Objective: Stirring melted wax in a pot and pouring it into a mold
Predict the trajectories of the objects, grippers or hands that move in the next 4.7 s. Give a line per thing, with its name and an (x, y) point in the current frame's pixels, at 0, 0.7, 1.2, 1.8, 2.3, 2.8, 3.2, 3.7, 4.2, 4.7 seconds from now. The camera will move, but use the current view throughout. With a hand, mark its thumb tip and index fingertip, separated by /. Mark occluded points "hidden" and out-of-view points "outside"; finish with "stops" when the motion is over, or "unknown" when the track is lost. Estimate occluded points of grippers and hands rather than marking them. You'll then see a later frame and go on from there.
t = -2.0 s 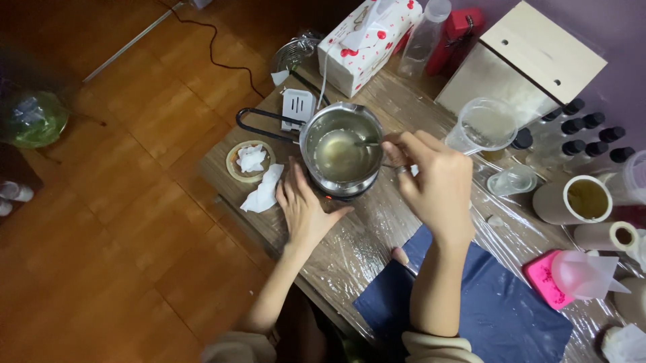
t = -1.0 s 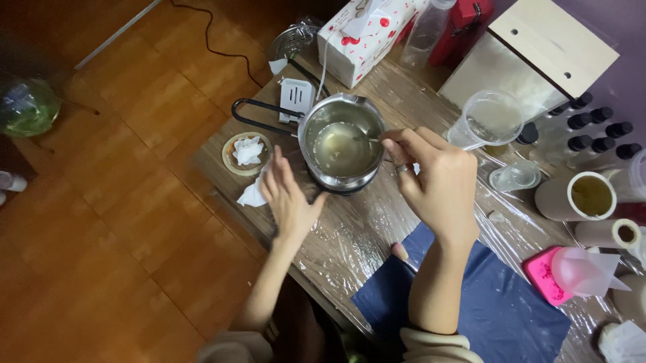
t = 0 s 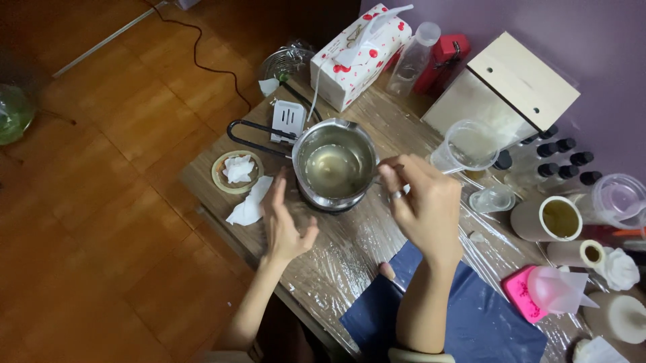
long thin metal stirring spoon: (380, 173) (371, 175) (382, 168) (375, 169) (384, 168) (387, 160) (363, 167) (387, 174) (394, 170) (395, 163)
left hand: (311, 220)/(284, 181) (299, 208)/(299, 200) (299, 207)/(304, 206) (300, 207)/(306, 207) stops
right hand: (380, 166)/(379, 176) (374, 169)/(374, 178) (388, 163)/(387, 173) (381, 161)/(380, 172) (394, 160)/(390, 172) (393, 157)/(391, 166) (360, 168)/(359, 175) (385, 162)/(383, 175) (398, 160)/(397, 172) (395, 159)/(393, 165)

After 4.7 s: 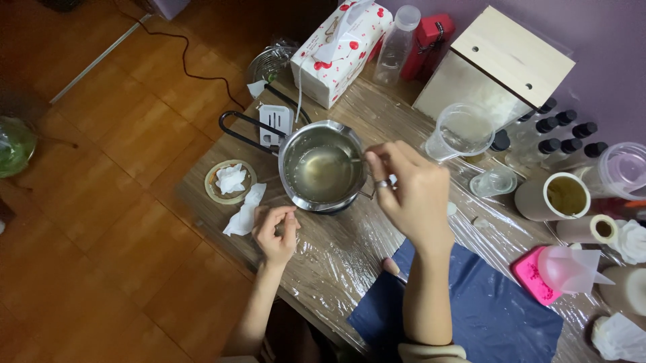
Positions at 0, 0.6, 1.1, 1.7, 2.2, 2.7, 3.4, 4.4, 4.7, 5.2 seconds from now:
steel melting pot with black handle: (322, 164) (322, 164) (322, 164) (320, 167) (319, 161) (320, 162) (319, 164) (309, 170) (317, 169) (332, 183)
long thin metal stirring spoon: (368, 159) (367, 157) (344, 176) (355, 173) (371, 159) (372, 173) (376, 171) hidden hidden hidden
left hand: (291, 211)/(297, 211) (290, 211)/(297, 210) (288, 210)/(294, 209) (234, 126)/(262, 122) (241, 162)/(262, 156) (242, 182)/(263, 170) (245, 195)/(263, 181) (237, 198)/(254, 181) (241, 194)/(255, 183) (245, 205)/(258, 217)
right hand: (368, 156)/(368, 162) (365, 154)/(366, 161) (341, 174)/(344, 181) (351, 171)/(353, 179) (392, 156)/(379, 166) (367, 175)/(367, 181) (400, 173)/(390, 184) (601, 190)/(535, 199) (442, 183)/(440, 179) (414, 184)/(422, 181)

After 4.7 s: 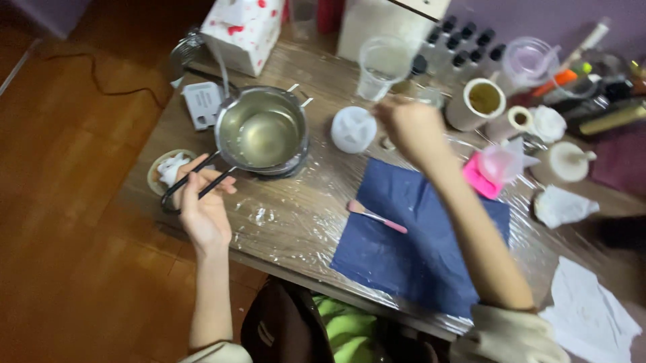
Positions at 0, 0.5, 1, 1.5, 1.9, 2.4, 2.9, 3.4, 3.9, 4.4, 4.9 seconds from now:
steel melting pot with black handle: (261, 129) (302, 140) (370, 156) (459, 172) (482, 168) (475, 164) (474, 168) (463, 167) (453, 168) stops
long thin metal stirring spoon: hidden hidden hidden (535, 227) (523, 246) (500, 221) (491, 220) (545, 256) (484, 227) stops
round translucent mold with cross divider: (353, 129) (356, 124) (428, 213) (431, 220) stops
left hand: (191, 174)/(204, 161) (198, 181)/(215, 190) (243, 180)/(270, 163) (324, 163)/(356, 157) (350, 160)/(381, 157) (347, 173)/(375, 166) (343, 182)/(376, 173) (351, 183)/(374, 175) (347, 186)/(381, 178) stops
right hand: (382, 114)/(380, 111) (361, 128)/(367, 123) (430, 222)/(437, 215) (532, 240)/(519, 240) (591, 211)/(541, 218) (563, 199)/(525, 209) (556, 203)/(521, 213) (581, 278)/(542, 248) (497, 247)/(484, 233) (490, 253)/(477, 238) (492, 256)/(477, 240)

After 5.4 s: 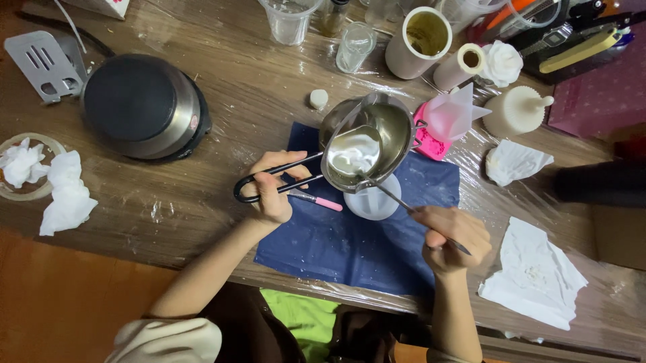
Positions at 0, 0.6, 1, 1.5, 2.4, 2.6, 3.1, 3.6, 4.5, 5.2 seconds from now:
long thin metal stirring spoon: (414, 211) (444, 219) (420, 209) (411, 208) (439, 203) (438, 203) (437, 205) (434, 205) (431, 196) (421, 184)
left hand: (253, 171)/(305, 155) (250, 177)/(304, 158) (248, 183)/(304, 162) (249, 185)/(304, 165) (257, 196)/(305, 174) (256, 198)/(305, 172) (263, 198)/(309, 173) (265, 203)/(310, 175) (266, 208)/(309, 179) (267, 210)/(308, 180)
right hand: (422, 246)/(411, 221) (472, 254)/(446, 228) (428, 244)/(416, 220) (419, 239)/(407, 217) (454, 235)/(437, 210) (455, 236)/(439, 210) (453, 239)/(438, 213) (449, 239)/(434, 214) (445, 230)/(432, 205) (438, 210)/(429, 194)

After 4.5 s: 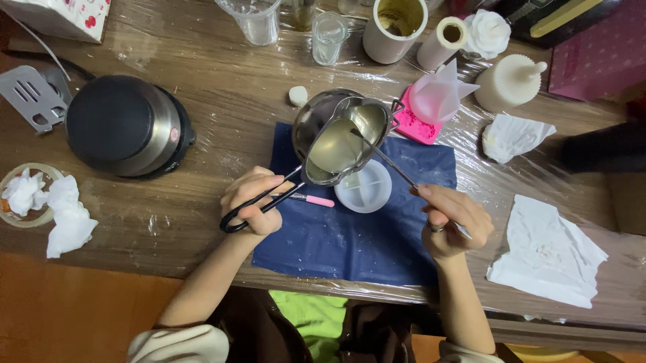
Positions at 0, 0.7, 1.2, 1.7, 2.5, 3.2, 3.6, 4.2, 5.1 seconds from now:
steel melting pot with black handle: (341, 136) (341, 137) (341, 139) (342, 140) (337, 135) (355, 135) (368, 136) stops
long thin metal stirring spoon: (412, 184) (402, 173) (413, 150) (409, 146) (402, 142) (415, 150) stops
left hand: (240, 213)/(286, 179) (242, 216)/(285, 181) (242, 218)/(286, 183) (242, 224)/(285, 185) (230, 210)/(277, 177) (248, 201)/(289, 173) (269, 201)/(307, 170) (274, 213)/(307, 180) (273, 218)/(307, 180)
right hand: (426, 219)/(416, 192) (421, 198)/(412, 182) (450, 167)/(440, 154) (449, 166)/(436, 154) (441, 166)/(430, 153) (458, 159)/(441, 150) (458, 157)/(440, 149) stops

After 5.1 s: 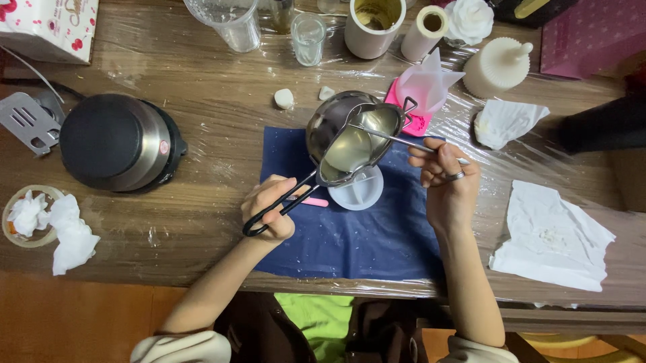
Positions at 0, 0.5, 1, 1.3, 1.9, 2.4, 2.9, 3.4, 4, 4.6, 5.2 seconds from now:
left hand: (265, 222)/(298, 181) (266, 222)/(299, 182) (268, 225)/(295, 184) (273, 227)/(301, 186) (274, 232)/(302, 189) (276, 234)/(303, 193) (277, 234)/(302, 193) (276, 234)/(301, 193) (278, 237)/(304, 194) stops
right hand: (445, 146)/(428, 139) (446, 146)/(428, 140) (445, 145)/(428, 139) (443, 145)/(426, 140) (437, 145)/(427, 122) (425, 145)/(410, 129) stops

